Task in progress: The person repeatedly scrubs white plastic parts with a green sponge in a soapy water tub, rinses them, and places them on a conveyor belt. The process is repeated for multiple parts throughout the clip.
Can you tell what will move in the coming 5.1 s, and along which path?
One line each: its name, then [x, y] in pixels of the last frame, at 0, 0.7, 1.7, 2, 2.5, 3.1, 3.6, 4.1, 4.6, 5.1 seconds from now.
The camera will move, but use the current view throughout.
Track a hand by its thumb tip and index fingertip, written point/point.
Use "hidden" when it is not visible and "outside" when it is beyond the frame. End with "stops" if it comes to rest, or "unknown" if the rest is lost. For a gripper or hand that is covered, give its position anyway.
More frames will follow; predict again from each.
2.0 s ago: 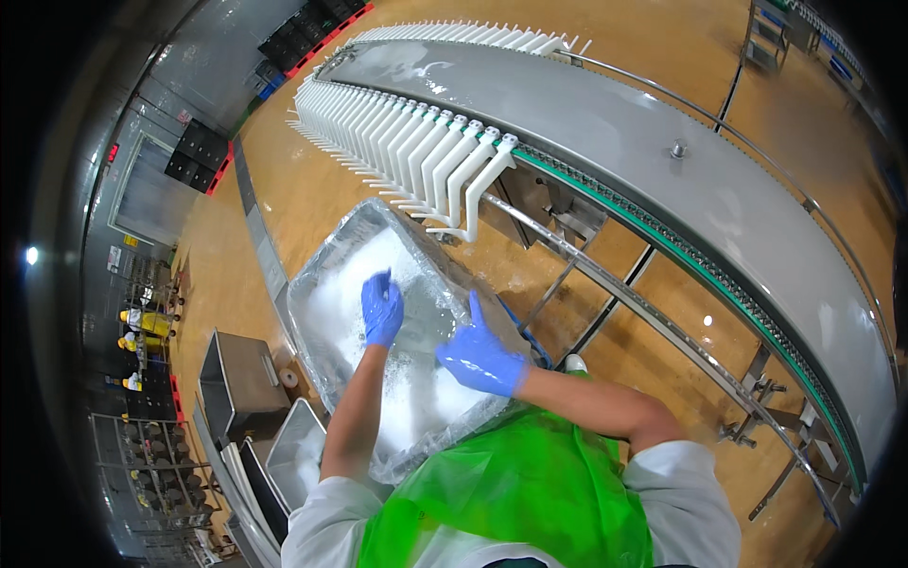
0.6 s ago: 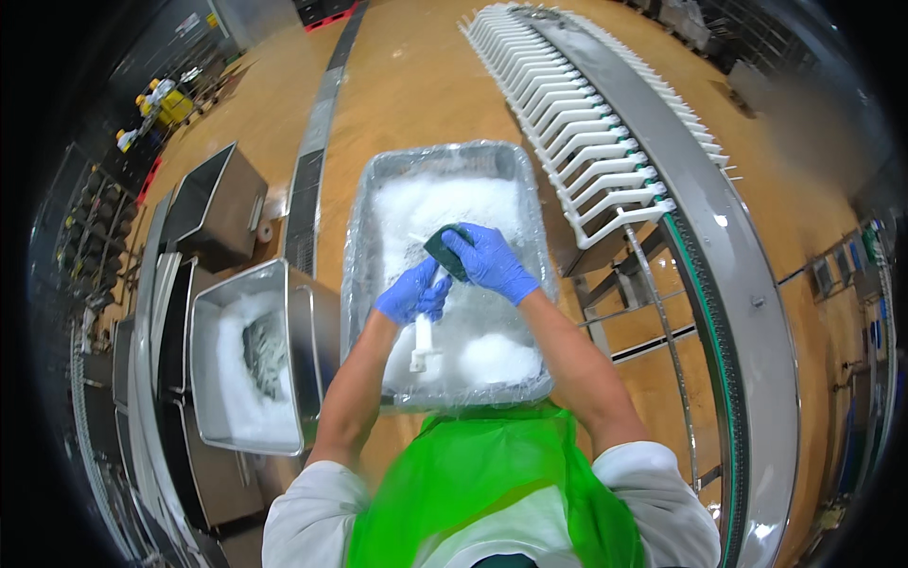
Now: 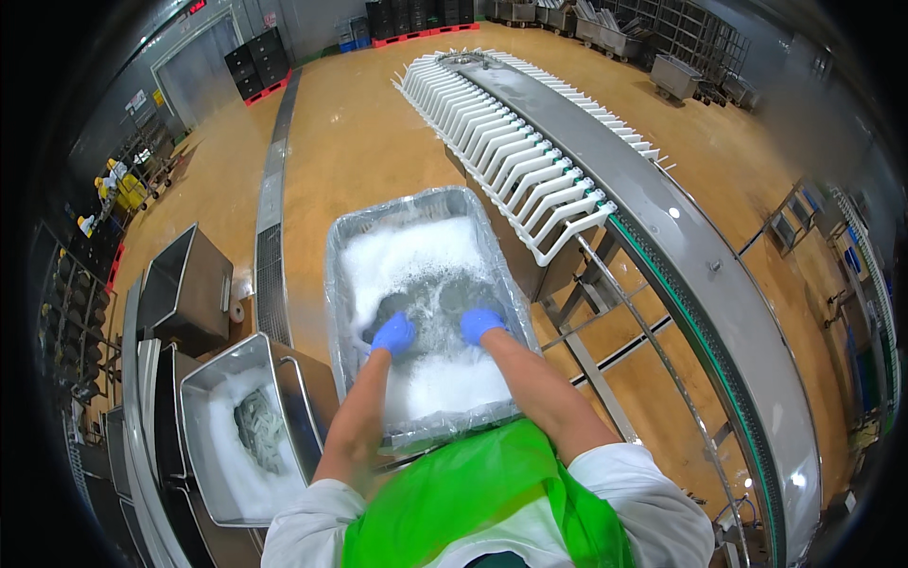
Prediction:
green scouring sponge: [435, 296] [447, 299] [462, 269] [459, 250] [464, 280] [464, 248] [458, 249] [447, 269] [450, 260] [453, 251]
white bent plastic part: [429, 326] [444, 307] [451, 274] [452, 292] [460, 291] [449, 265] [441, 264] [449, 277] [441, 276] [433, 276]
left hand: [418, 318]/[414, 312] [431, 299]/[427, 308] [452, 289]/[453, 297] [460, 301]/[450, 305] [460, 310]/[445, 305] [445, 290]/[456, 289] [412, 280]/[454, 290] [416, 285]/[451, 306] [430, 316]/[434, 317] [418, 280]/[436, 297]
right hand: [467, 310]/[473, 306] [440, 282]/[430, 297] [456, 275]/[461, 268] [449, 251]/[456, 261] [446, 272]/[445, 284] [458, 230]/[461, 231] [436, 252]/[439, 252] [434, 272]/[437, 266] [444, 300]/[444, 305] [439, 261]/[446, 252]

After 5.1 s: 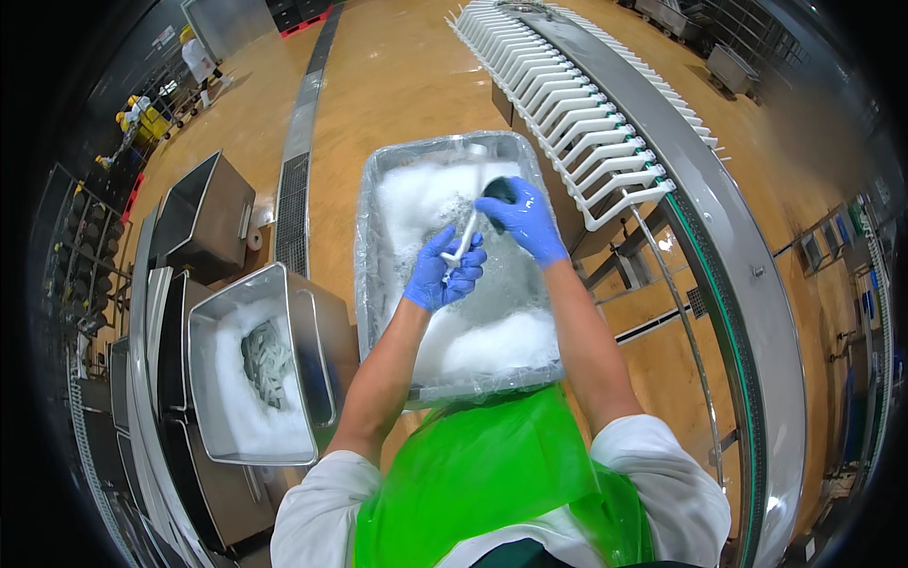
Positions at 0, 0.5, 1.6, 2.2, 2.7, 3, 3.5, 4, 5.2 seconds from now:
green scouring sponge: [498, 196] [499, 173] [493, 183] [467, 230] [480, 227] [487, 225] [460, 226] hidden [479, 211]
white bent plastic part: [472, 220] [506, 225] [491, 235] [460, 236] [454, 239] [453, 237] [457, 251] [443, 235] [459, 242]
left hand: [454, 223]/[473, 245] [487, 247]/[493, 271] [431, 217]/[467, 250] [443, 230]/[454, 252] [456, 246]/[437, 247] [462, 263]/[450, 251] [484, 259]/[482, 257] [452, 247]/[456, 244] [474, 255]/[469, 266]
right hand: [481, 205]/[489, 197] [495, 162]/[507, 162] [484, 180]/[484, 191] [466, 218]/[458, 228] [483, 259]/[486, 261] [485, 240]/[480, 237] [454, 230]/[458, 232] [489, 261]/[490, 255] [464, 207]/[459, 209]

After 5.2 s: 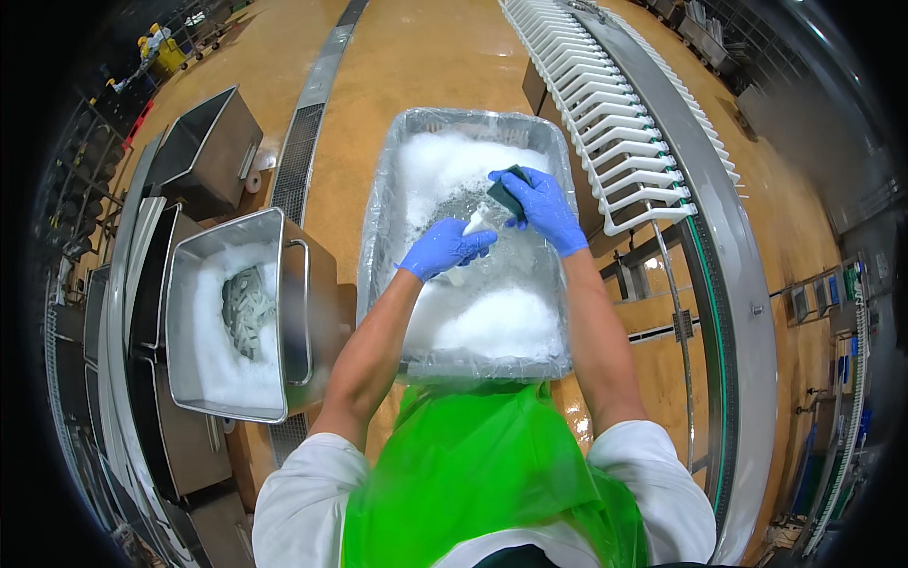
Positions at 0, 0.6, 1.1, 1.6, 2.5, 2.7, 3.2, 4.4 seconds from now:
green scouring sponge: [508, 192] [473, 212] [492, 221] [475, 204] [470, 212] [483, 199] [485, 184] [481, 293]
white bent plastic part: [480, 219] [454, 242] [437, 264] [439, 275] [429, 273] [447, 265] hidden [668, 217]
left hand: [493, 235]/[483, 245] [479, 243]/[477, 227] [473, 233]/[470, 232] [478, 230]/[477, 241] [491, 256]/[487, 259] [472, 261]/[466, 254] [468, 192]/[479, 187] [678, 224]/[690, 210]
right hand: [495, 184]/[487, 185] [474, 187]/[463, 208] [504, 219]/[488, 206] [477, 198]/[471, 198] [473, 212]/[465, 205] [484, 209]/[484, 207] [479, 198]/[486, 178] [486, 309]/[490, 302]

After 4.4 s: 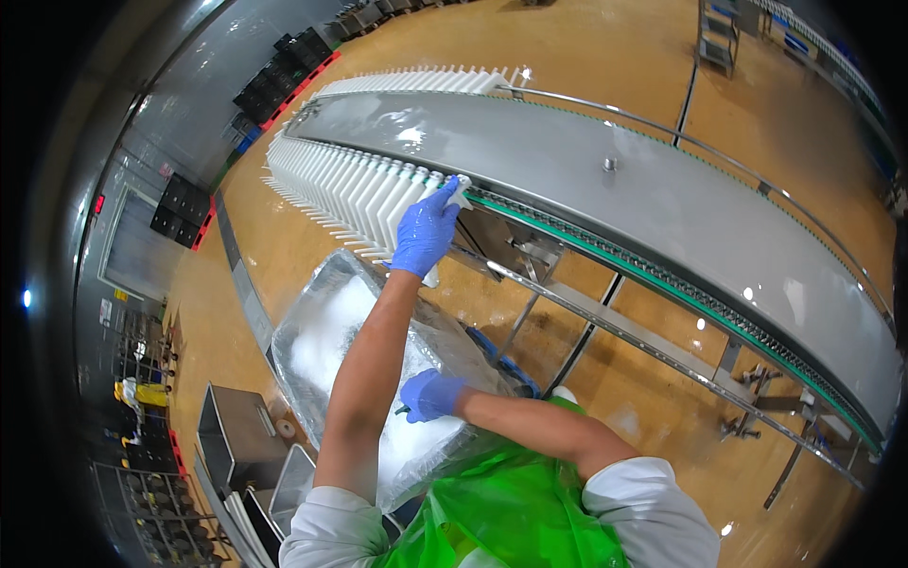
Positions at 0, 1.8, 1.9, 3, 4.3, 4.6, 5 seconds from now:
green scouring sponge: [403, 409] [460, 171] [463, 166] [455, 173] [371, 385] [365, 386] [435, 186]
white bent plastic part: [437, 220] [443, 239] stops
white bent plastic part: hidden hidden hidden hidden [383, 412] [404, 421] [437, 394]
plastic-lined wash tub: [380, 372] [380, 372] [380, 372] [392, 448] [416, 424] stops
left hand: [455, 210]/[455, 183] [395, 397]/[395, 390] [399, 406]/[400, 398] [494, 477]/[475, 490] [368, 400]/[375, 396] [367, 398]/[396, 400] [446, 397]/[450, 402]
right hand: [414, 417]/[419, 406] [467, 172]/[469, 165] [466, 169]/[468, 163] [463, 175]/[463, 167] [374, 396]/[371, 384] [364, 394]/[361, 386] [441, 192]/[436, 183]

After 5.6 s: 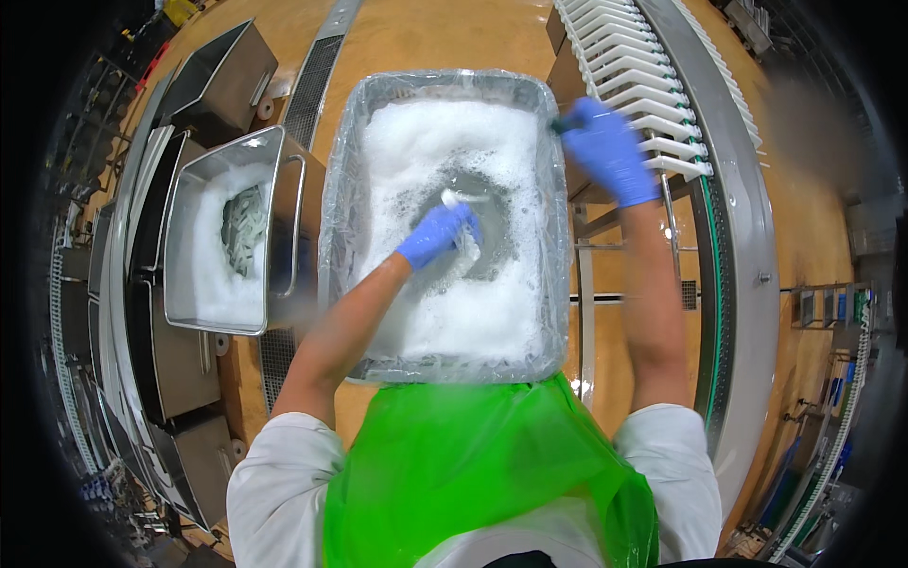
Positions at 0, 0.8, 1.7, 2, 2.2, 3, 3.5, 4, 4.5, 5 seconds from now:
green scouring sponge: [563, 125] [468, 188] [458, 179] [462, 186] [459, 185] [445, 181] [449, 152] [497, 112] [474, 139] [481, 142]
white bent plastic part: [463, 231] [396, 214] [445, 180] [451, 181] [448, 192] [431, 241] [420, 224] [465, 139] [486, 127] [484, 135]
left hand: [464, 208]/[469, 226] [452, 203]/[451, 191] [440, 182]/[442, 178] [453, 187]/[448, 177] [448, 211]/[446, 188] [466, 207]/[461, 207] [455, 174]/[462, 198] [476, 168]/[472, 186] [471, 193]/[473, 184] [461, 188]/[461, 193]
right hand: [570, 125]/[574, 116] [466, 173]/[464, 178] [456, 177]/[449, 186] [463, 200]/[470, 208] [468, 233]/[475, 234] [436, 169]/[447, 176] [445, 136]/[443, 158] [495, 98]/[500, 97] [464, 127]/[470, 126] [464, 132]/[474, 130]

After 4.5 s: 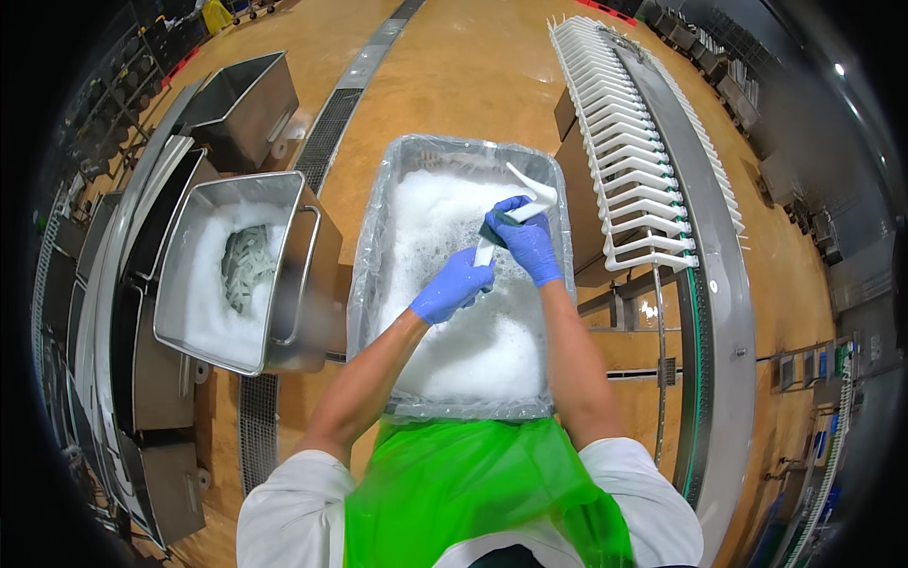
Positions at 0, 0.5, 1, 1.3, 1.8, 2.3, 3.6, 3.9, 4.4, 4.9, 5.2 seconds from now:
green scouring sponge: [495, 229] [500, 232] [474, 232] [506, 208] [488, 216] hidden [486, 231] [492, 229] [490, 227] [488, 224] [484, 246]
white bent plastic part: [508, 220] [506, 227] [486, 217] [502, 247] [478, 236] hidden [476, 250] [486, 249] [454, 262] [463, 301] [450, 295]
left hand: [491, 278]/[491, 270] [482, 273]/[481, 277] [454, 259]/[456, 268] [473, 232]/[492, 268] [452, 236]/[466, 247] [458, 273]/[457, 280] [468, 261]/[480, 248] [482, 253]/[483, 253] [458, 252]/[470, 249] [475, 229]/[482, 260] [453, 223]/[470, 245]
right hand: [488, 217]/[493, 216] [488, 221]/[494, 220] [474, 218]/[481, 222] [498, 194]/[515, 209] [494, 209]/[514, 208] [482, 265]/[490, 263] [476, 227]/[471, 234] [485, 229]/[481, 234] [490, 266]/[495, 264] [474, 226]/[471, 234] [476, 243]/[469, 235]

